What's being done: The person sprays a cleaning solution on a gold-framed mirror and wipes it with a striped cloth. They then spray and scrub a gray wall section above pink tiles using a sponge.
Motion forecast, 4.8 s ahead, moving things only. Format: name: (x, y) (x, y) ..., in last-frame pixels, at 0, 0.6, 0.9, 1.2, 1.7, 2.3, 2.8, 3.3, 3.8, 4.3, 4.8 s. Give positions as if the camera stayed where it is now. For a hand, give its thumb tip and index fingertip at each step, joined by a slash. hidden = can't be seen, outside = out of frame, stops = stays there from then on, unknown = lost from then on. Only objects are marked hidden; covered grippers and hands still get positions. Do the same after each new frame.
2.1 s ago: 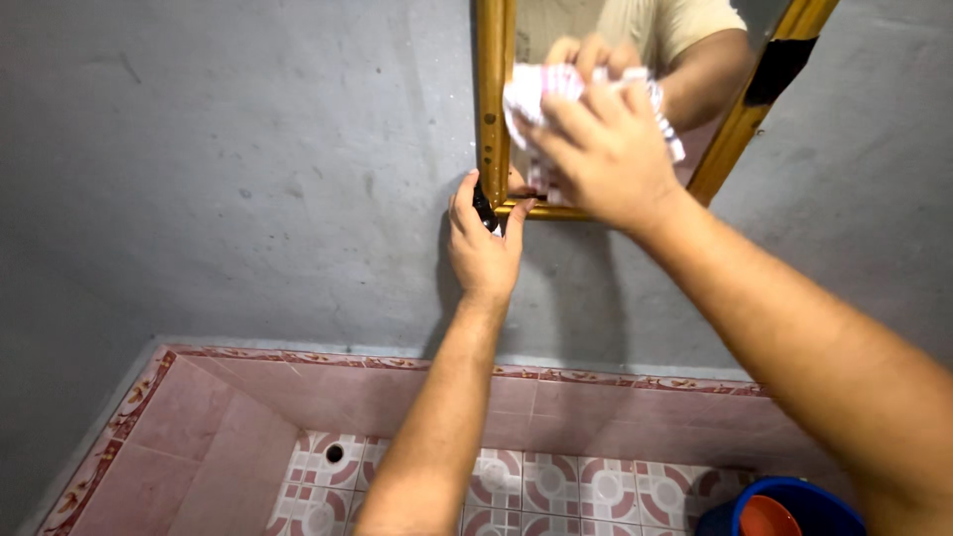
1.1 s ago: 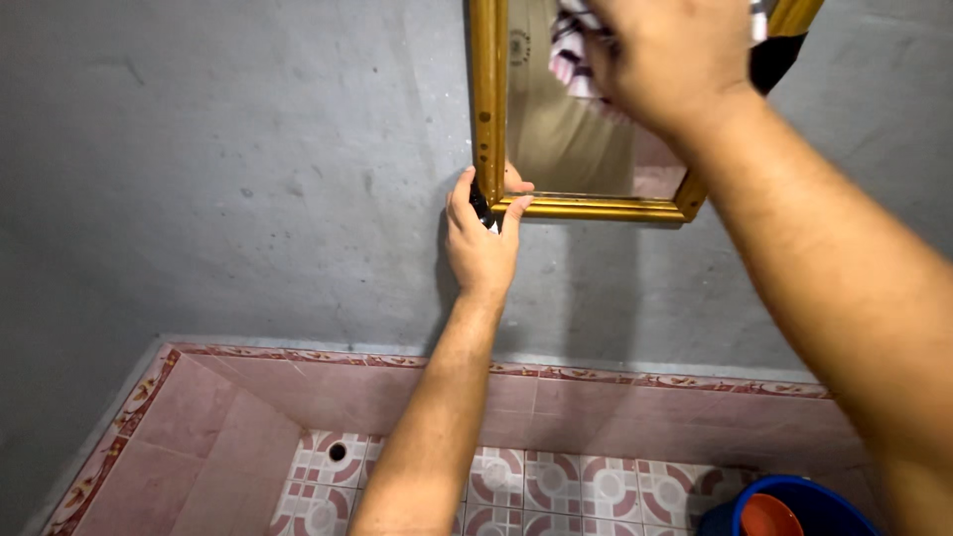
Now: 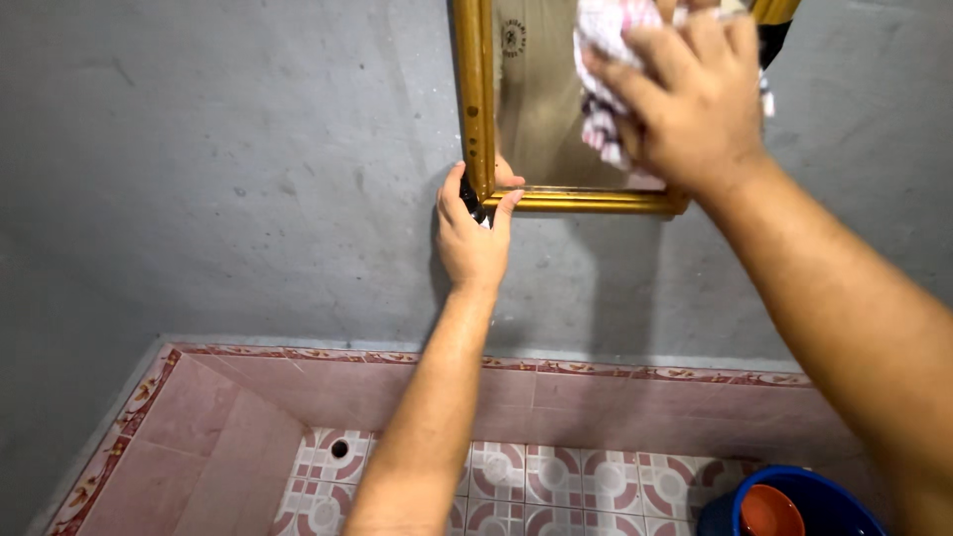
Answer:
striped white cloth: (625, 82) (567, 139) (599, 166) (698, 183) (643, 173) (555, 177) (675, 182) (562, 174) (610, 182) (689, 170) (693, 181)
small black spray bottle: (475, 205) (480, 207) (479, 207) (476, 206) (483, 207) (466, 215) (455, 213) (470, 213) (470, 218) (464, 203) (487, 155)
left hand: (518, 195)/(458, 166) (525, 206)/(466, 170) (528, 207)/(464, 170) (528, 204)/(463, 170) (536, 204)/(468, 168) (507, 210)/(451, 175) (508, 212)/(439, 175) (517, 212)/(457, 174) (520, 215)/(455, 178) (515, 202)/(451, 162) (517, 153)/(472, 102)
right hand: (623, 114)/(601, 71) (539, 192)/(518, 148) (581, 228)/(560, 196) (690, 233)/(658, 193) (633, 230)/(601, 197) (537, 228)/(518, 204) (671, 239)/(639, 199) (554, 232)/(523, 199) (603, 241)/(567, 207) (674, 227)/(647, 190) (677, 233)/(653, 184)

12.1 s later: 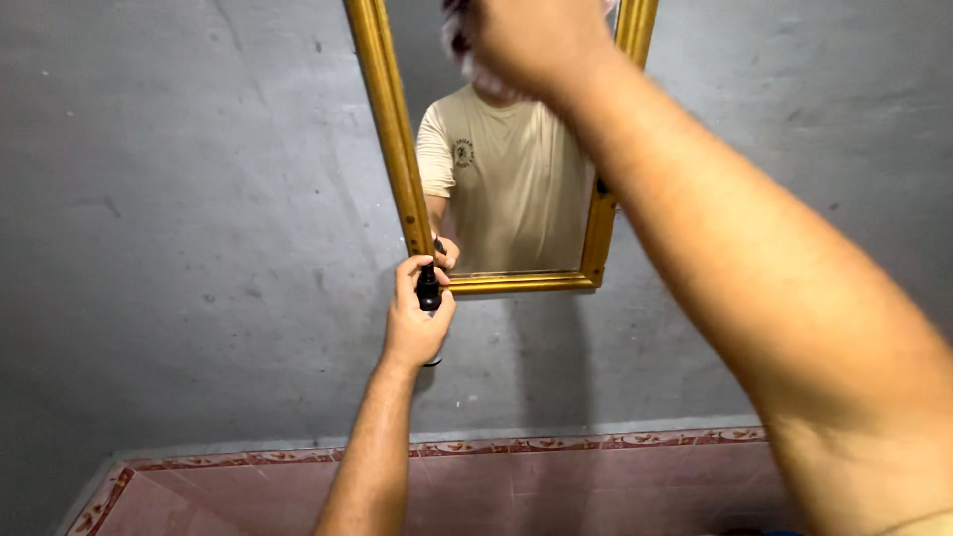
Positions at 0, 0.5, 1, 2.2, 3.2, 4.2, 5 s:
striped white cloth: (484, 52) (492, 60) (460, 38) (451, 31) (460, 59) (466, 63) (545, 71)
right hand: (470, 19)/(470, 18) (497, 118)/(459, 77) (459, 27)/(458, 21) (449, 76)/(418, 48) (454, 42)/(432, 11) (460, 33)/(454, 33) (549, 88)/(518, 51)

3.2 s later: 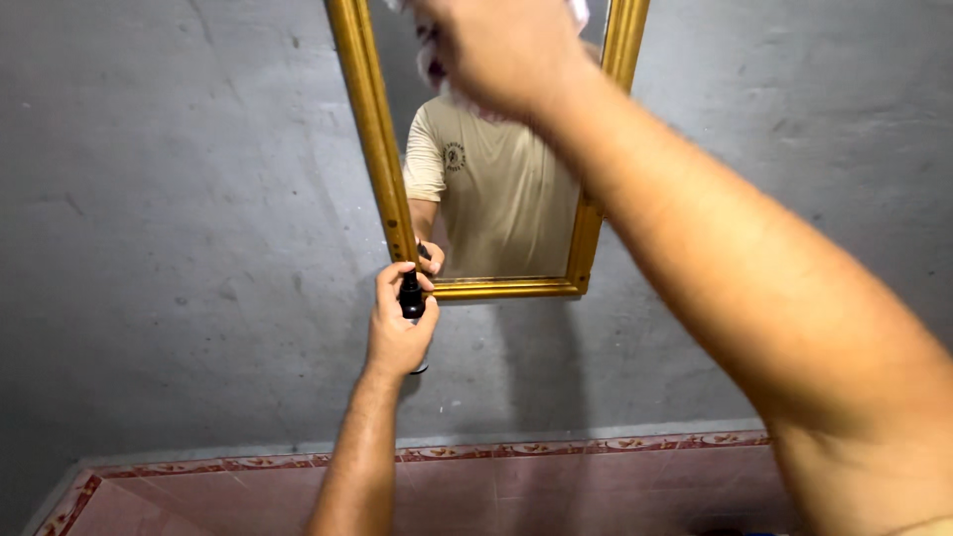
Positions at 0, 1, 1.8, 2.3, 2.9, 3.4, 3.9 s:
striped white cloth: (447, 52) (453, 56) (535, 66) (522, 78) (509, 89) (613, 30) (566, 104)
right hand: (441, 34)/(418, 1) (447, 25)/(441, 25) (540, 85)/(508, 45) unknown

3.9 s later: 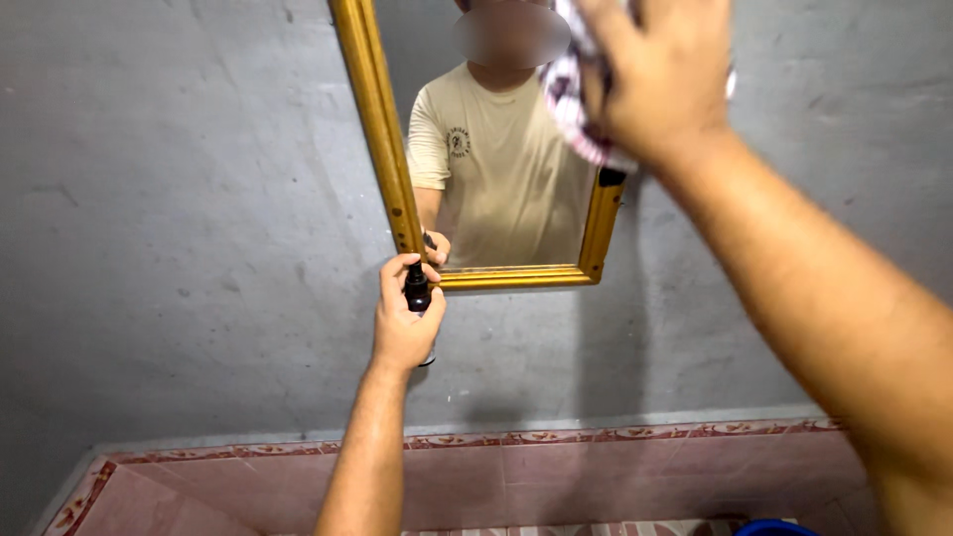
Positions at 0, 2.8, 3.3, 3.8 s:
striped white cloth: (588, 89) hidden (449, 59) (430, 119)

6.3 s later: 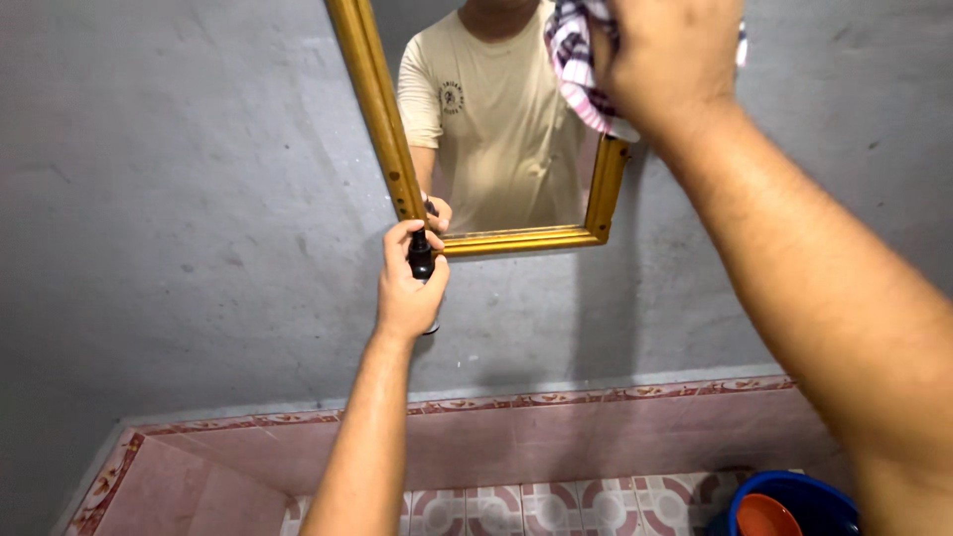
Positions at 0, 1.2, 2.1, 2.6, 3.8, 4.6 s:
striped white cloth: (596, 71) (621, 135) (613, 139) (618, 139) (617, 140) (611, 147)
small black spray bottle: (421, 270) (449, 171) (436, 148) (401, 146) (405, 163) (407, 163)
left hand: (443, 260)/(420, 224) (494, 155)/(451, 82) (467, 130)/(418, 65) (419, 128)/(376, 77) (419, 140)/(394, 77) (435, 146)/(384, 85)
right hand: (610, 28)/outside (606, 152)/(587, 110) (608, 156)/(586, 113) (615, 159)/(591, 114) (613, 159)/(591, 114) (605, 162)/(586, 123)

